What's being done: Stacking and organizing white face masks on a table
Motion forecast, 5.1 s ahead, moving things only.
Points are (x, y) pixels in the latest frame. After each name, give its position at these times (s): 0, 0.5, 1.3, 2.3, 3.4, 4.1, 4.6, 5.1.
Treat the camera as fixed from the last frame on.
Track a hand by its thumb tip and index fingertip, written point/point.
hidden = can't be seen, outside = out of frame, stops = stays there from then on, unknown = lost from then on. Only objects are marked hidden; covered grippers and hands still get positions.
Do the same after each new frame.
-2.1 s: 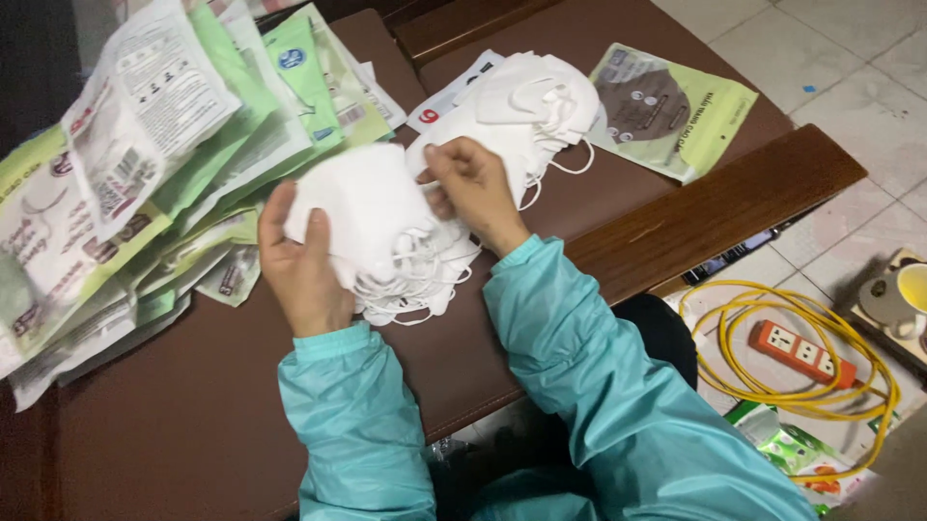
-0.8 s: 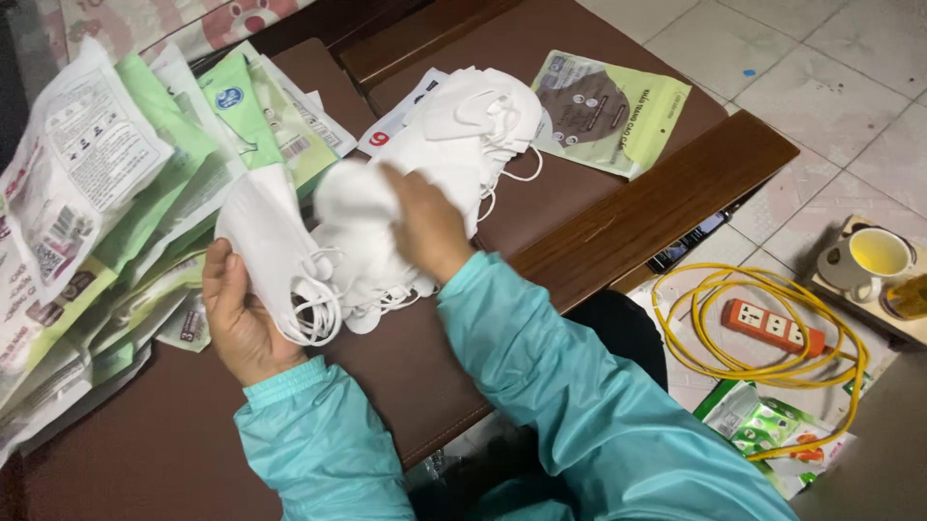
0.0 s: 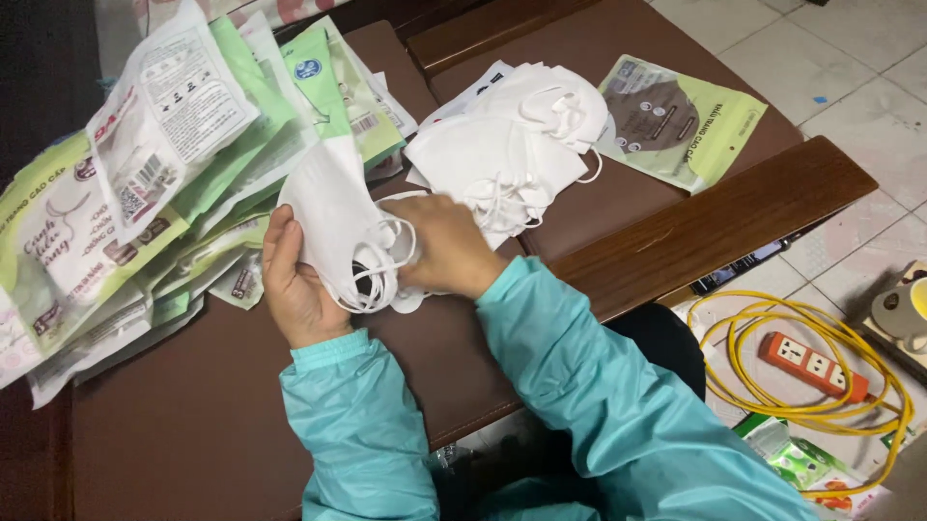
stack of white face masks: (338, 217) (333, 222) (325, 222) (338, 222) (403, 251) (403, 266) (407, 251) (409, 260)
white face mask: (403, 239) (400, 225) (482, 145) hidden hidden hidden hidden hidden
white face mask: hidden (412, 265) (412, 265) (441, 155) (407, 255) hidden hidden hidden
white face mask: hidden hidden hidden hidden (470, 155) (426, 182) (397, 235) (409, 245)
left hand: (295, 225)/(287, 210) (289, 227)/(282, 211) (287, 230)/(277, 211) (298, 229)/(290, 214) (371, 224)/(370, 226) (359, 215)/(361, 215) (321, 211)/(360, 198) (356, 226)/(344, 205)
right hand: (388, 278)/(390, 220) (392, 225)/(393, 200) (432, 203)/(432, 160) (440, 170)/(457, 128) (489, 179)/(516, 131) (479, 147)/(489, 138) (426, 189)/(424, 171) (429, 190)/(423, 177)

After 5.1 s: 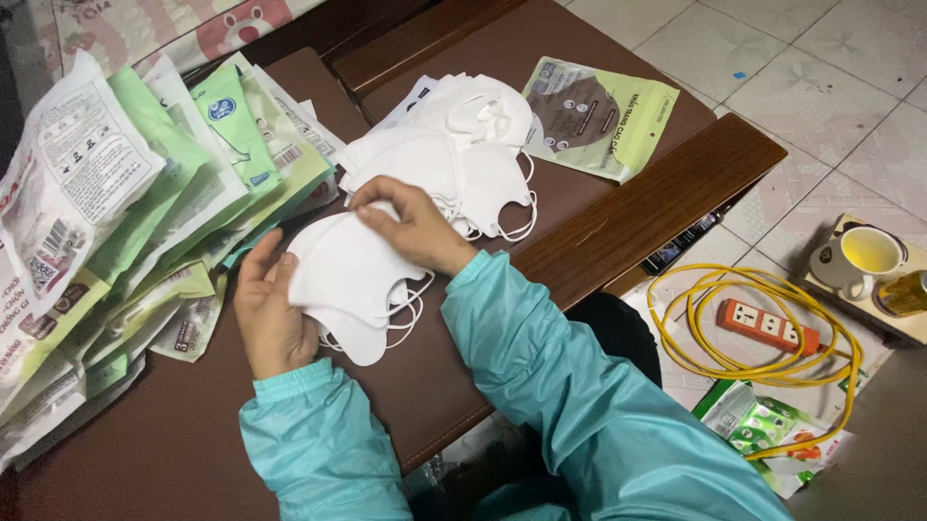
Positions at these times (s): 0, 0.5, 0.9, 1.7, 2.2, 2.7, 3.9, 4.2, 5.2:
stack of white face masks: (352, 282) (342, 277) (340, 269) (321, 267) (325, 267) (316, 259) (335, 269) (323, 271) (329, 260)
white face mask: hidden hidden (403, 166) (397, 173) (300, 247) (307, 251) hidden hidden hidden
white face mask: hidden hidden hidden hidden (397, 165) (393, 167) (357, 174) (310, 252) hidden
white face mask: (492, 182) (492, 182) (492, 182) (492, 182) (492, 182) (492, 182) (492, 182) (492, 182) (463, 172)
left hand: (291, 257)/(275, 237) (252, 258)/(257, 221) (323, 254)/(312, 228) (276, 253)/(266, 237) (301, 237)/(295, 229) (278, 252)/(194, 228) (273, 241)/(288, 231) (285, 234)/(292, 231) (296, 250)/(265, 234)
right hand: (358, 210)/(350, 199) (368, 199)/(361, 191) (351, 214)/(344, 202) (417, 182)/(424, 170) (335, 231)/(336, 217) (412, 198)/(422, 163) (392, 172)/(396, 161) (344, 230)/(344, 217) (469, 195)/(463, 154)

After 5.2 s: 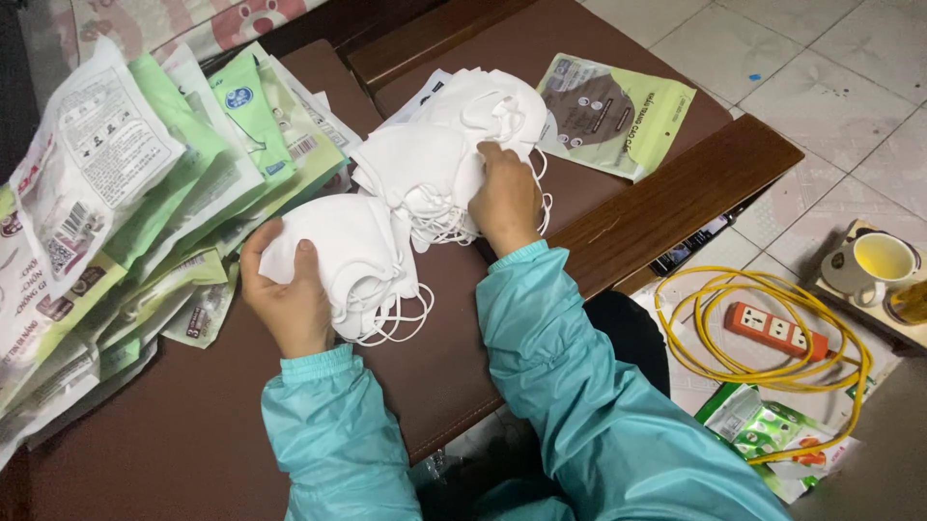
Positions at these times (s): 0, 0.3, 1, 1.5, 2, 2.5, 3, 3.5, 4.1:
stack of white face masks: (345, 256) (344, 260) (346, 261) (344, 271) (345, 262) (348, 260) (350, 265) (357, 277) (281, 250)
white face mask: (485, 171) (485, 175) (485, 161) (327, 243) (324, 263) hidden hidden hidden hidden
white face mask: hidden hidden hidden hidden (405, 159) (399, 171) (400, 171) (341, 215) (276, 243)
left hand: (312, 245)/(282, 228) (311, 249)/(287, 230) (310, 251)/(287, 232) (268, 239)/(292, 224) (314, 244)/(256, 219) (310, 246)/(296, 231) (309, 251)/(301, 235) (292, 246)/(308, 239) (246, 241)/(242, 227)
right hand: (485, 194)/(480, 152) (489, 178)/(514, 132) (523, 128)/(535, 119) (372, 181)/(383, 163) (370, 183)/(373, 164) (421, 178)/(424, 166) (424, 181)/(425, 166) (382, 199)/(377, 184) (371, 218)/(387, 201)

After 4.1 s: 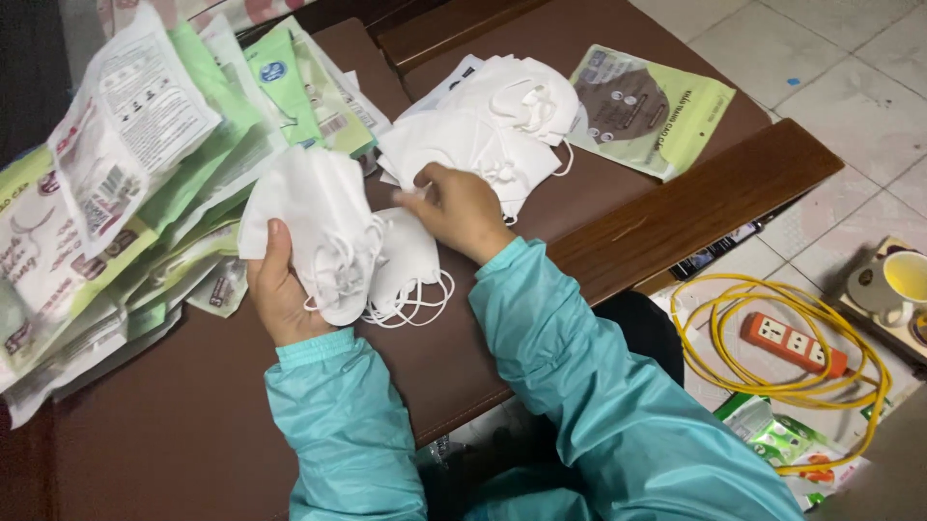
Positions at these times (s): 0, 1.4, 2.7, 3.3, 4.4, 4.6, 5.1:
stack of white face masks: (311, 224) (372, 239) (295, 219) (298, 219) (291, 220) (294, 221) (316, 227)
white face mask: hidden hidden (378, 255) (379, 251) (384, 224) (398, 162) (312, 218)
left hand: (278, 213)/(275, 198) (347, 222)/(334, 217) (275, 219)/(247, 214) (289, 217)/(266, 207) (278, 237)/(273, 218) (284, 231)/(281, 214) (303, 216)/(269, 204)
right hand: (400, 199)/(416, 184) (488, 138)/(489, 130) (382, 247)/(386, 194) (384, 237)/(389, 204) (408, 192)/(407, 175) (439, 146)/(446, 136) (396, 198)/(395, 174)

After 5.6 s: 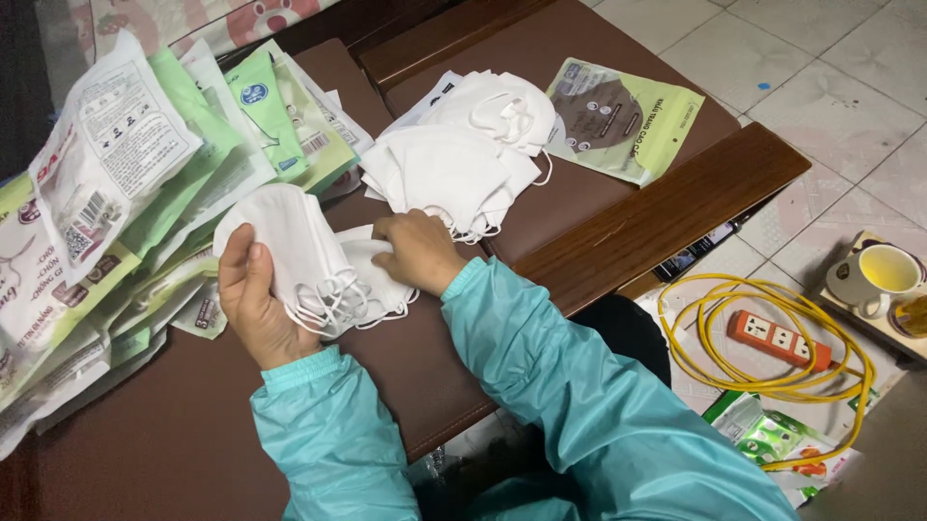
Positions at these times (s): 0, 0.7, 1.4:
stack of white face masks: (287, 253) (333, 253) (294, 246)
white face mask: (369, 268) (334, 242) (295, 238)
left hand: (257, 246)/(244, 231) (309, 232)/(304, 227) (267, 245)/(252, 230)
right hand: (377, 255)/(376, 231) (356, 221)/(356, 205) (381, 256)/(385, 231)

